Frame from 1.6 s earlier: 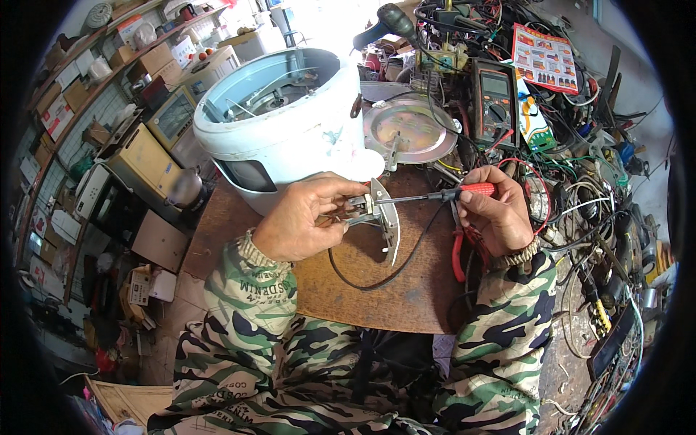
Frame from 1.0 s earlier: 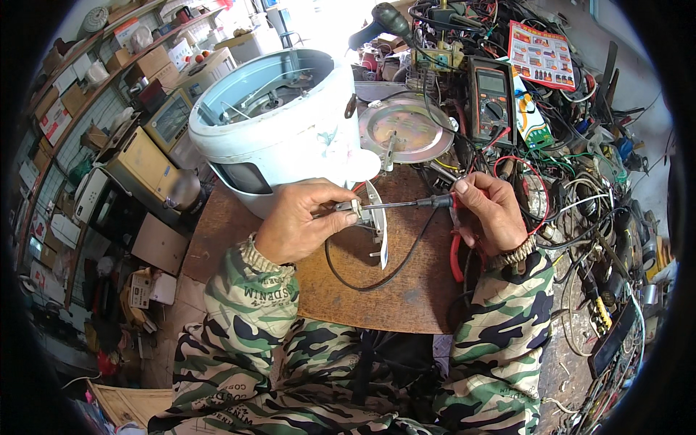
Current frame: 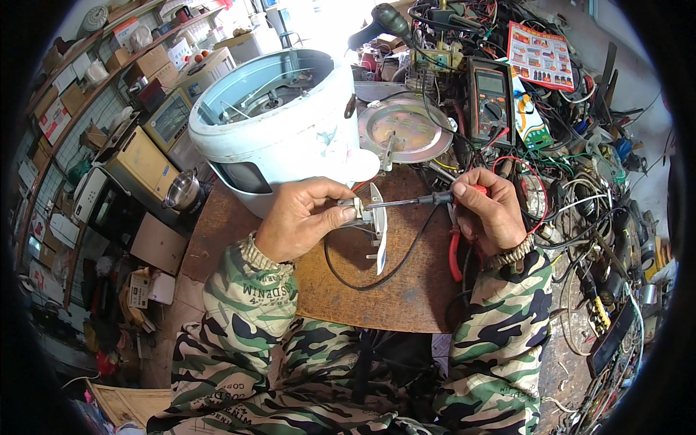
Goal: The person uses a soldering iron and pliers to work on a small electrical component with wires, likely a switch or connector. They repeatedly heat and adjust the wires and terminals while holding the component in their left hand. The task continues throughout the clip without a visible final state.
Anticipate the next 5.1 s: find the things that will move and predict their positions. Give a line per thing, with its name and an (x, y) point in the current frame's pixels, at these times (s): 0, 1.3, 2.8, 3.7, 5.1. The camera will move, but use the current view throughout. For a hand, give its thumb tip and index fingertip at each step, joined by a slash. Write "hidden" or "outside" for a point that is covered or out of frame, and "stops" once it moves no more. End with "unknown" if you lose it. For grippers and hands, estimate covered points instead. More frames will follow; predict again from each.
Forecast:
white switch panel with metal lever and wires: (368, 217) (414, 202) (388, 214) stops
red-handled screwdriver: (446, 197) hidden hidden hidden (435, 218)
black-handled screwdriver: (445, 175) (445, 175) (445, 175) (445, 175) (470, 190)
left hand: (352, 212)/(355, 199) (374, 172)/(381, 168) (388, 213)/(391, 203) (398, 217)/(397, 213) (395, 222)/(387, 214)
right hand: (457, 185)/(458, 191) (414, 242)/(414, 178) (410, 218)/(412, 195) (409, 227)/(408, 208) (482, 205)/(490, 194)

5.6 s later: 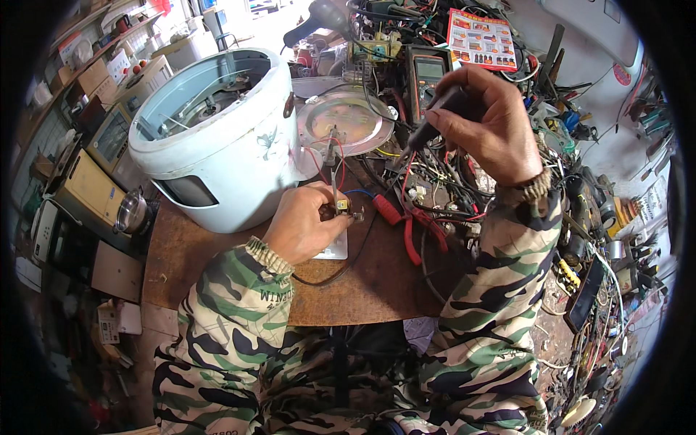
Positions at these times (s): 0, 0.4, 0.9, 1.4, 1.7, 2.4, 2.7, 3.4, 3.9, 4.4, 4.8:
black-handled screwdriver: (426, 130) (381, 157) (377, 165) (371, 167) (367, 161) (376, 158) stops
right hand: (432, 115)/(436, 98) (371, 152)/(371, 116) (363, 156)/(368, 129) (361, 163)/(374, 138) (359, 167)/(362, 141) (373, 158)/(367, 130) (372, 162)/(370, 134) (360, 163)/(375, 139) (364, 162)/(371, 138) (371, 162)/(375, 138) (367, 158)/(366, 130)

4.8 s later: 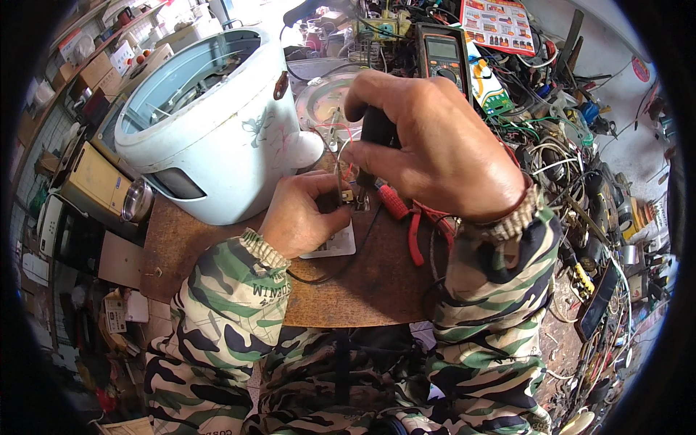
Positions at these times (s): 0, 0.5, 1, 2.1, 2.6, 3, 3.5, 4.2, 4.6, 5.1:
white switch panel with metal lever and wires: (348, 207) (347, 206) (347, 210) (339, 211) (311, 211) (320, 214) (340, 190) (334, 186) (332, 186) (325, 192)
black-handled screwdriver: (373, 147) (368, 147) (367, 152) (361, 171) (350, 189) (401, 171) (412, 155) (408, 155) (409, 157) (401, 161)
left hand: (348, 211)/(355, 194) (346, 213)/(352, 196) (349, 221)/(357, 203) (349, 255)/(359, 235) (322, 240)/(324, 225) (331, 223)/(309, 212) (344, 187)/(328, 172) (325, 185)/(328, 163) (324, 188)/(321, 175) (325, 192)/(320, 172)
right hand: (364, 145)/(362, 113) (351, 152)/(356, 110) (359, 171)/(355, 120) (335, 166)/(356, 132) (330, 172)/(359, 146) (424, 122)/(425, 144) (437, 113)/(431, 138) (439, 116)/(431, 139) (433, 119)/(425, 142) (427, 135)/(428, 146)

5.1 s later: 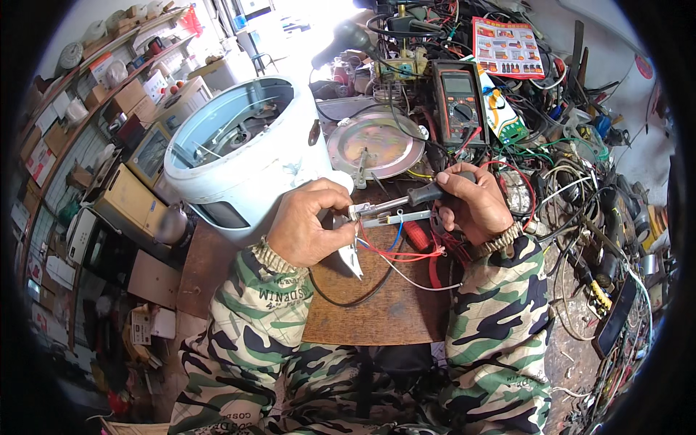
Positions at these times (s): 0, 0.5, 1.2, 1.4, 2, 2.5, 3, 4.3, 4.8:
left hand: (353, 225)/(349, 208) (355, 224)/(350, 208) (346, 215)/(351, 202) (349, 215)/(354, 202) (351, 215)/(356, 204) (351, 210)/(356, 201) (355, 204)/(359, 197) (372, 209)/(372, 200) (373, 211)/(374, 204)
right hand: (442, 171)/(445, 181) (444, 176)/(449, 182) (442, 177)/(448, 178) (442, 178)/(447, 179) (443, 181)/(448, 178) (452, 176)/(457, 176) (416, 200)/(418, 190) (389, 211)/(387, 212) (386, 215)/(385, 212)

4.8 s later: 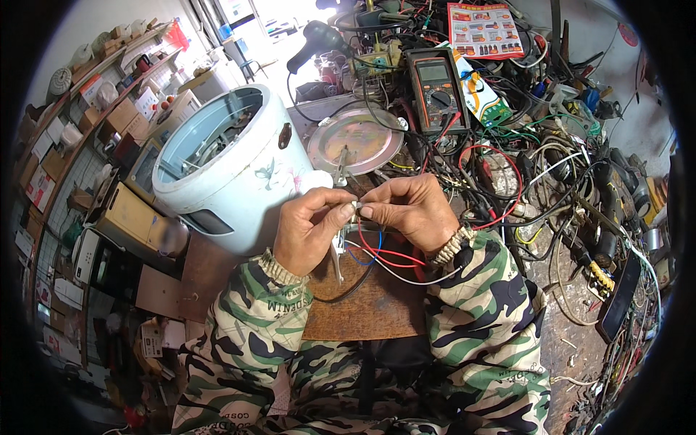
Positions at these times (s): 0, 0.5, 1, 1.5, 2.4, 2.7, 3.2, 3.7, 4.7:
left hand: (350, 206)/(352, 200) (348, 202)/(352, 196) (360, 252)/(353, 185) (361, 251)/(352, 187) (349, 238)/(354, 199) (347, 234)/(349, 213) (345, 236)/(349, 215) (340, 229)/(345, 212) (330, 218)/(334, 200)
right hand: (363, 210)/(363, 206) (365, 204)/(363, 203) (369, 194)/(366, 192) (365, 201)/(363, 191) (360, 217)/(359, 208) (357, 226)/(356, 213) (362, 227)/(357, 213) (376, 211)/(369, 203) (456, 157)/(459, 150)

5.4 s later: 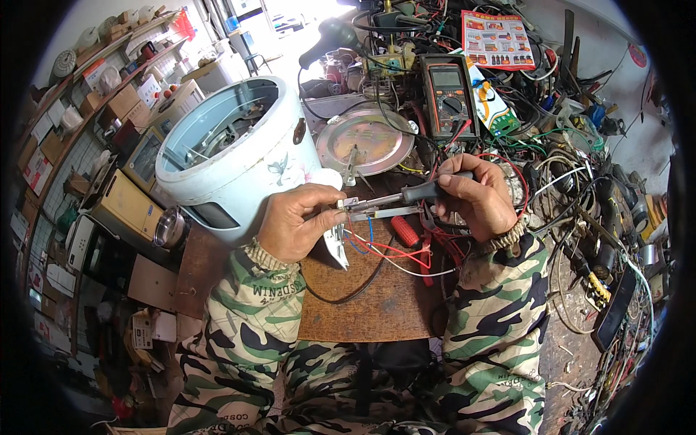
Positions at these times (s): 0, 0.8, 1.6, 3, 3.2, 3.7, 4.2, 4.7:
white switch panel with metal lever and wires: (345, 221) (341, 222) (341, 222) (340, 225) (336, 225) (338, 229) (331, 224) (333, 226)
black-handled screwdriver: (415, 192) (408, 194) (408, 195) (409, 198) (406, 200) (410, 206) (402, 208) (403, 218)
left hand: (338, 217)/(342, 197) (335, 218)/(338, 201) (337, 218)/(340, 201) (338, 221)/(340, 202) (335, 219)/(337, 201) (338, 220)/(340, 204) (332, 202)/(339, 188) (335, 209)/(338, 197)
right hand: (444, 177)/(442, 174) (432, 163)/(432, 175) (431, 172)/(433, 186) (429, 191)/(436, 193) (425, 185)/(435, 196) (425, 187)/(441, 202) (407, 219)/(421, 202) (403, 222)/(417, 227)

